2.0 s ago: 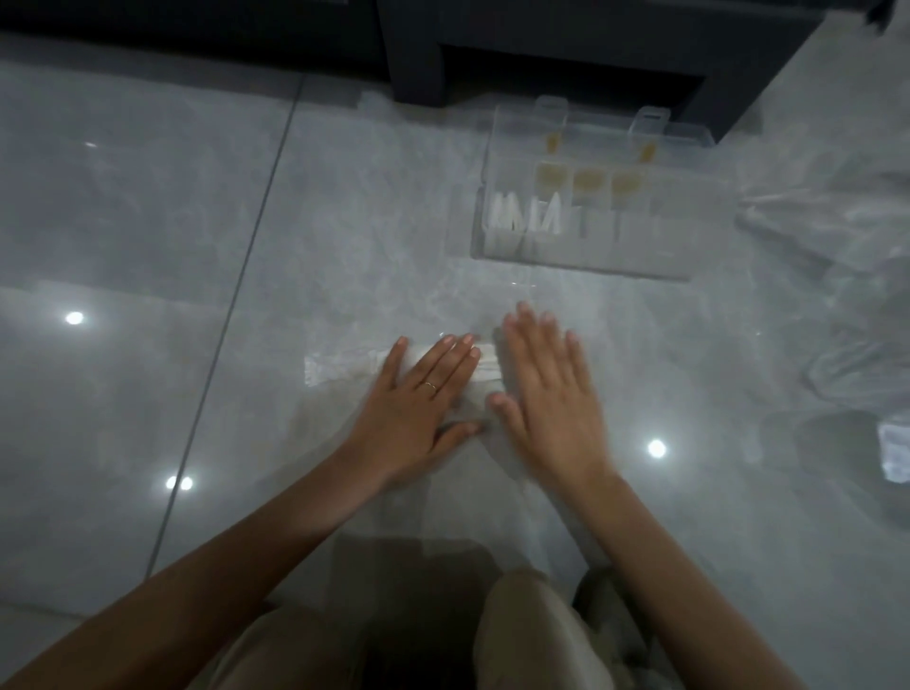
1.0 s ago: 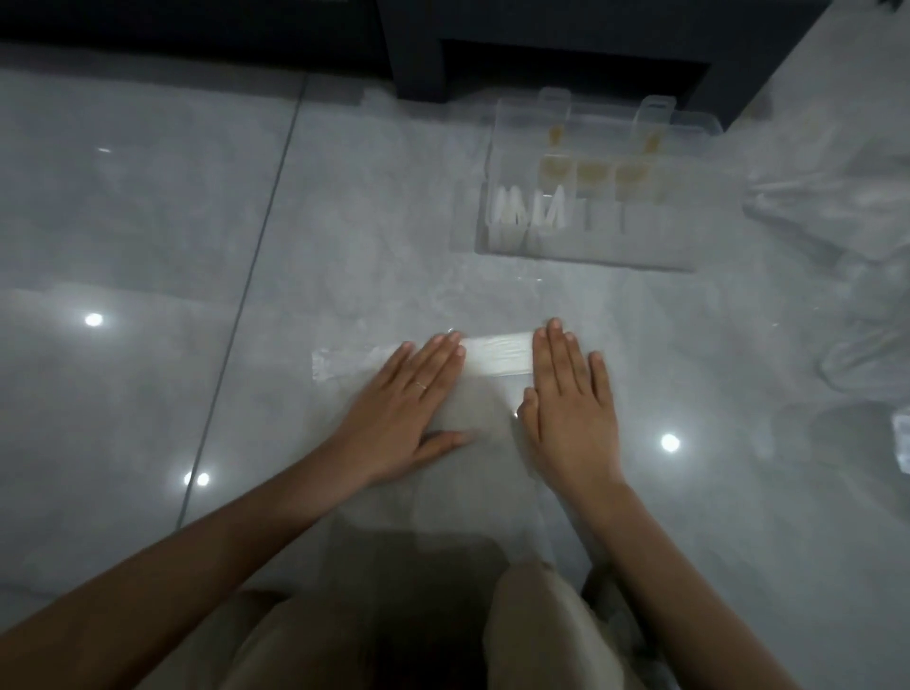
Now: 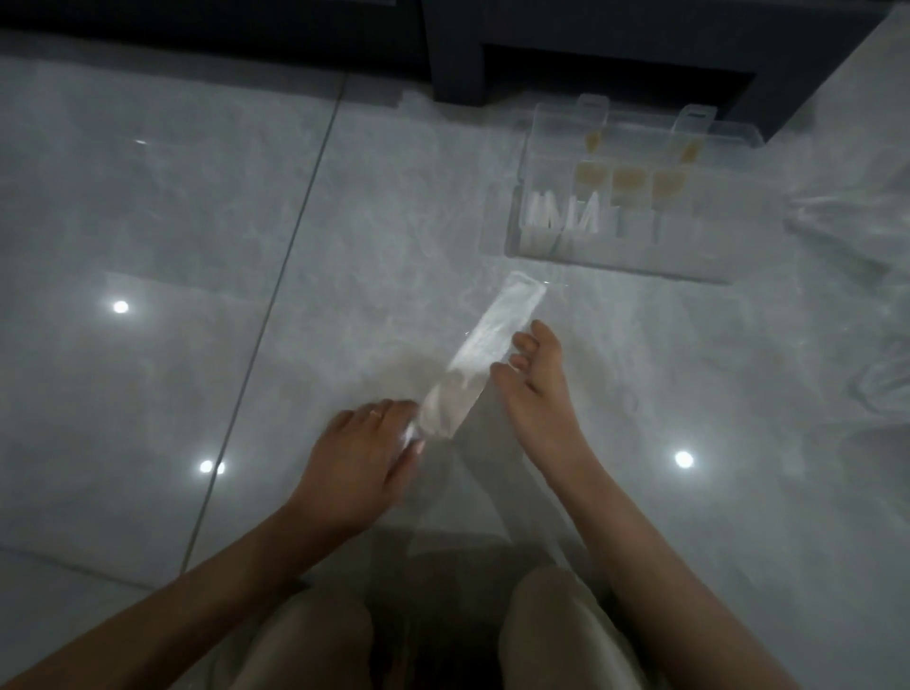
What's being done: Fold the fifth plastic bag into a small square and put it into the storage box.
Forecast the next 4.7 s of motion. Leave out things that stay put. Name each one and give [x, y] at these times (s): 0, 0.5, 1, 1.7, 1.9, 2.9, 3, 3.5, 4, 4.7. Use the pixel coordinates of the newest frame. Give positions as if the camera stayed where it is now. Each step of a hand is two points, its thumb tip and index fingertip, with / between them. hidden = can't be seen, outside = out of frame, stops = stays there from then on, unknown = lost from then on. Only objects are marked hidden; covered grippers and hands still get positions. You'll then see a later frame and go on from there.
folded translucent plastic bag: [469, 367] [456, 390] [455, 387] [452, 369] [451, 358] stops
left hand: [418, 446]/[419, 426] [428, 439]/[450, 421] [434, 435]/[450, 410] [423, 446]/[445, 413] [433, 444]/[429, 430] [444, 419]/[440, 420] [450, 420]/[444, 417] [440, 436]/[439, 432] [447, 439]/[434, 428] [449, 409]/[442, 409]
right hand: [493, 363]/[525, 316] [506, 367]/[492, 356] [438, 534]/[442, 485] [448, 451]/[444, 448] [441, 399]/[436, 400] [471, 479]/[448, 451] [471, 481]/[448, 452] [474, 446]/[477, 410] [451, 437]/[453, 431] [460, 475]/[436, 447]

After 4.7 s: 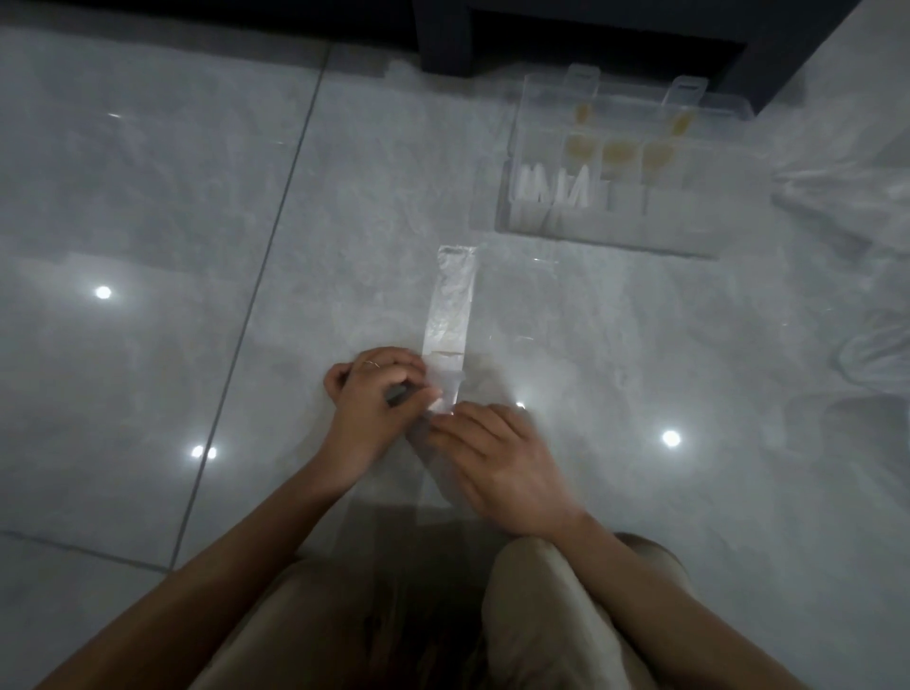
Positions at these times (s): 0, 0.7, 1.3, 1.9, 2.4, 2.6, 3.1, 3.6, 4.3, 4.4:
left hand: [440, 385]/[433, 385] [429, 386]/[426, 374] [418, 406]/[445, 363] [427, 406]/[441, 345] [425, 437]/[435, 349] [426, 457]/[445, 373] [420, 441]/[446, 365] [438, 397]/[440, 379] [458, 371]/[447, 387] [460, 374]/[443, 378]
right hand: [452, 448]/[428, 421] [457, 453]/[440, 416] [446, 465]/[435, 416] [476, 444]/[446, 398] [456, 405]/[454, 405] [452, 406]/[448, 401] [462, 392]/[462, 401] [463, 362]/[457, 365] [462, 344]/[459, 352] [465, 336]/[464, 343]

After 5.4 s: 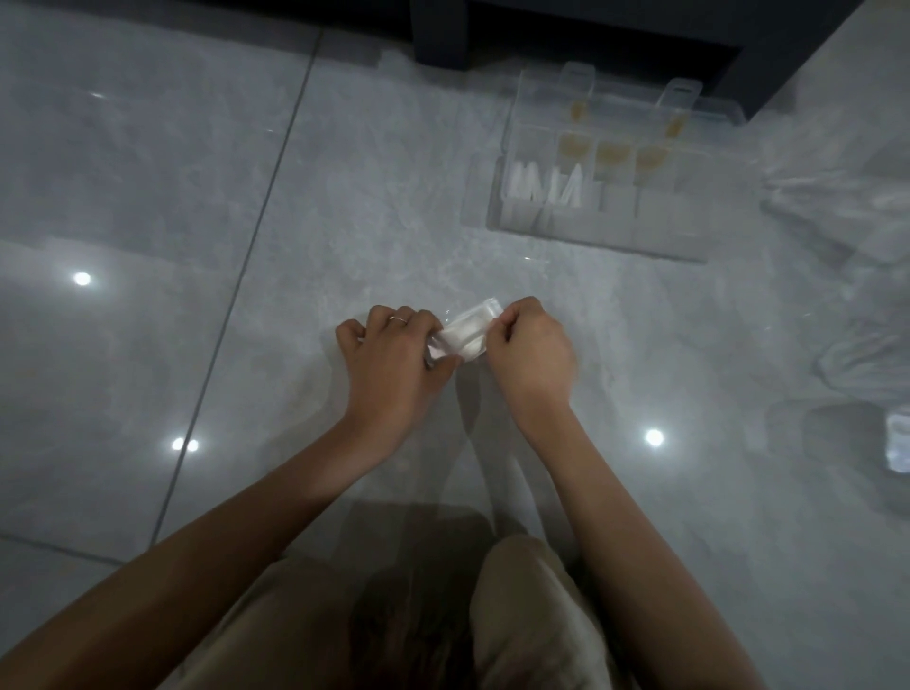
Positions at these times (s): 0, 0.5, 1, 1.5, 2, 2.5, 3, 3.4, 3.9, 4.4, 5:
folded translucent plastic bag: [465, 331] [466, 333] [465, 335] [461, 340] [464, 339] [455, 343] [476, 362] [488, 376] [477, 364] [487, 345] [463, 354]
left hand: [452, 358]/[436, 339] [442, 352]/[432, 315] [414, 419]/[431, 357] [413, 420]/[428, 358] [411, 422]/[433, 357] [425, 407]/[427, 362] [454, 356]/[463, 313] [454, 357]/[474, 336] [463, 388]/[481, 335] [458, 358]/[463, 340] [442, 341]/[448, 339]
right hand: [512, 313]/[514, 317] [508, 315]/[514, 320] [497, 306]/[520, 301] [491, 323]/[505, 292] [483, 325]/[492, 320] [495, 348]/[496, 347] [510, 376]/[516, 371] [515, 372]/[521, 367] [523, 366]/[528, 372] [523, 345]/[535, 302] [473, 331]/[473, 316]

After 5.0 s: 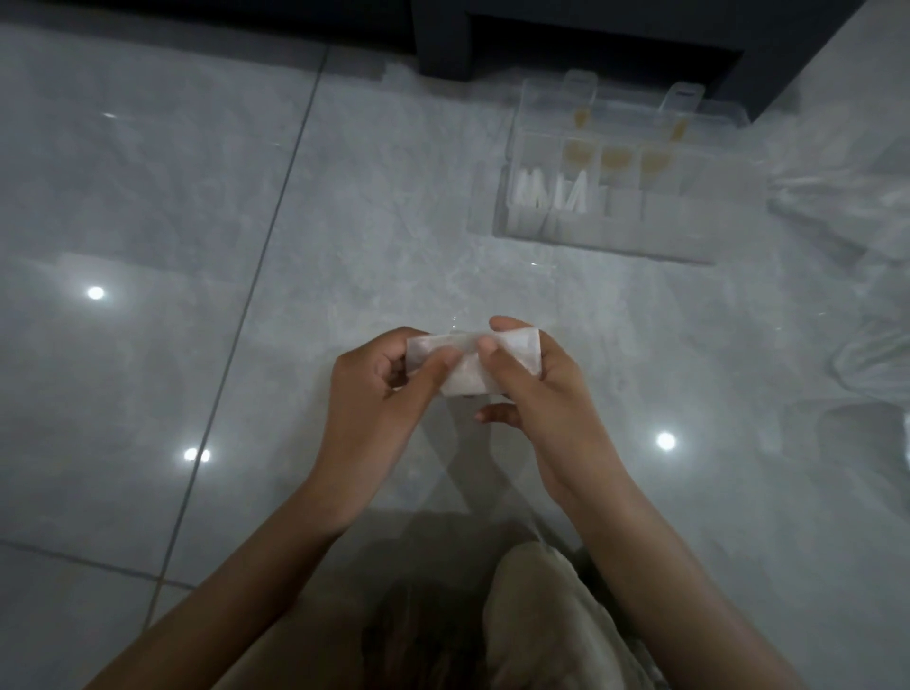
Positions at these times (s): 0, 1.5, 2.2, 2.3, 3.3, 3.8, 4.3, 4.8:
left hand: [452, 349]/[458, 347] [473, 395]/[480, 362] [478, 368]/[486, 357] [475, 364]/[484, 356] [486, 373]/[484, 366] [483, 352]/[467, 370] [475, 363]/[439, 319] [457, 310]/[478, 350]
right hand: [483, 338]/[483, 323] [493, 376]/[494, 337] [486, 345]/[496, 342] [484, 345]/[495, 338] [501, 331]/[491, 351] [476, 342]/[491, 353] [473, 341]/[465, 354] [491, 324]/[497, 349]

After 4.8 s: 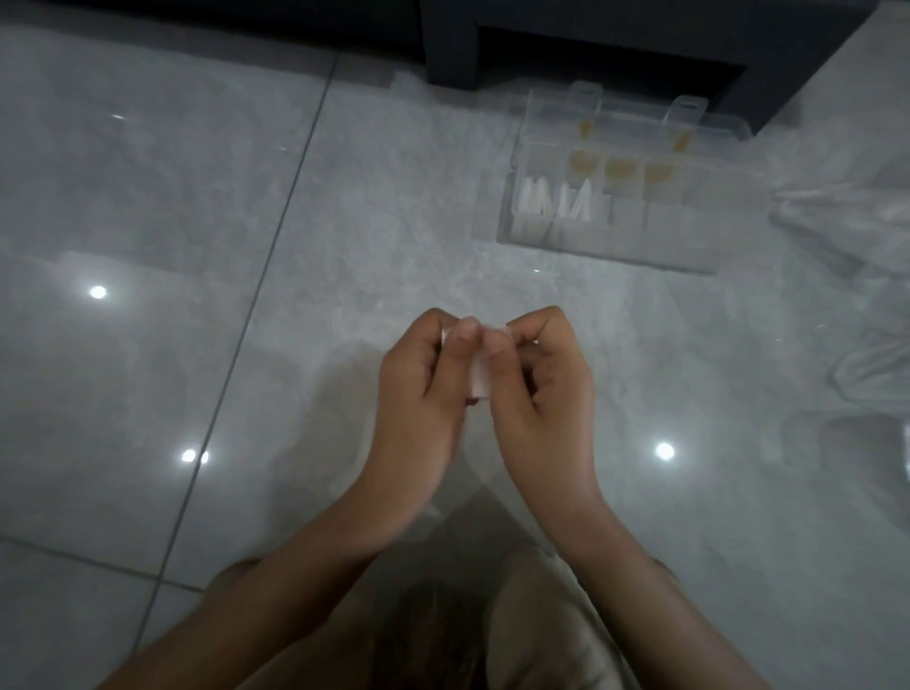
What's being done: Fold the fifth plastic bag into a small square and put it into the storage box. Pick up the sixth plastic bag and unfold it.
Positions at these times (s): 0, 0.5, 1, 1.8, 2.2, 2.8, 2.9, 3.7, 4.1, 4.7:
folded translucent plastic bag: [476, 363] [634, 201] [624, 187] [615, 212] stops
crumpled clear plastic bag: [853, 226] [853, 226] [853, 226] [853, 226] outside [585, 394] [582, 385] [556, 365] [543, 363] [566, 362]
left hand: [462, 315]/[482, 354] [382, 304]/[423, 331] [447, 337]/[479, 363] [547, 370]/[564, 398] [571, 381]/[586, 406] [558, 402]/[507, 264] [532, 375]/[493, 274] [492, 391]/[510, 305] [486, 356]/[479, 283] [488, 366]/[480, 309]
right hand: [495, 329]/[501, 354] [633, 174]/[634, 193] [634, 153]/[641, 166] [798, 293]/[795, 275] [873, 267]/[881, 245] [574, 349]/[583, 274] [592, 335]/[601, 272] [600, 336]/[598, 313] [613, 338]/[603, 297] [633, 324]/[609, 307]

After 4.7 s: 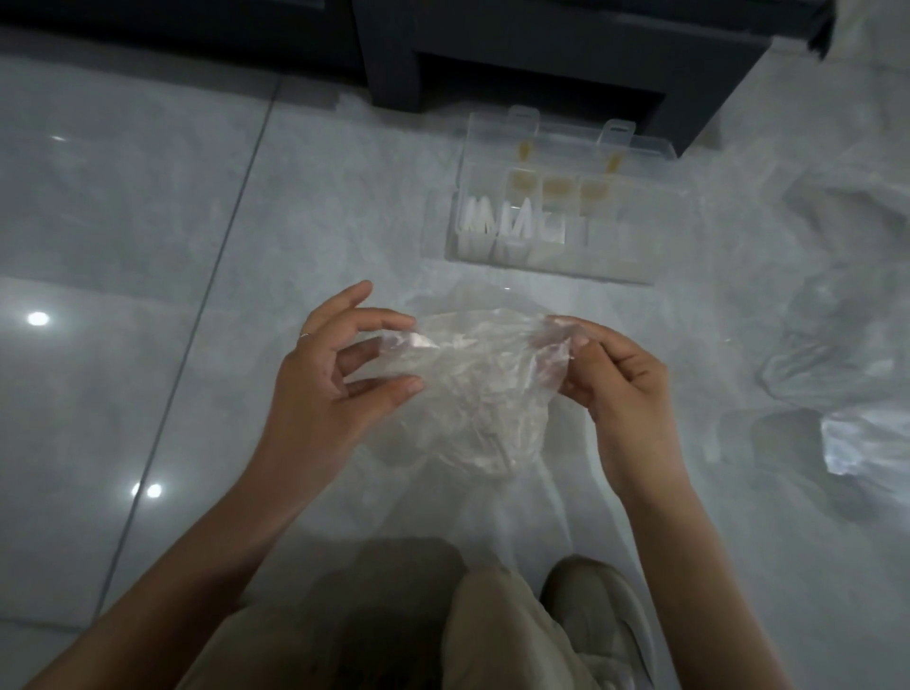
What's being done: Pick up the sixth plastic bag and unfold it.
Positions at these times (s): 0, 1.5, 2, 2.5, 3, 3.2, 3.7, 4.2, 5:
crumpled clear plastic bag: [469, 384] [459, 416] [406, 375] [389, 349] [392, 324] [401, 327] [396, 374] [394, 388] [407, 419]
left hand: [429, 384]/[417, 328] [379, 336]/[386, 351] [312, 311]/[319, 326] [285, 344]/[293, 342] [267, 333]/[272, 336] [262, 343]/[266, 349] [247, 377]/[248, 375] [333, 300]/[325, 281] [323, 320]/[340, 327]
right hand: [570, 336]/[545, 321] [575, 341]/[552, 334] [604, 325]/[581, 316] [366, 467]/[379, 394] [531, 346]/[511, 320] [567, 357]/[567, 314] [503, 453]/[506, 358] [421, 347]/[416, 320] [493, 373]/[476, 381]

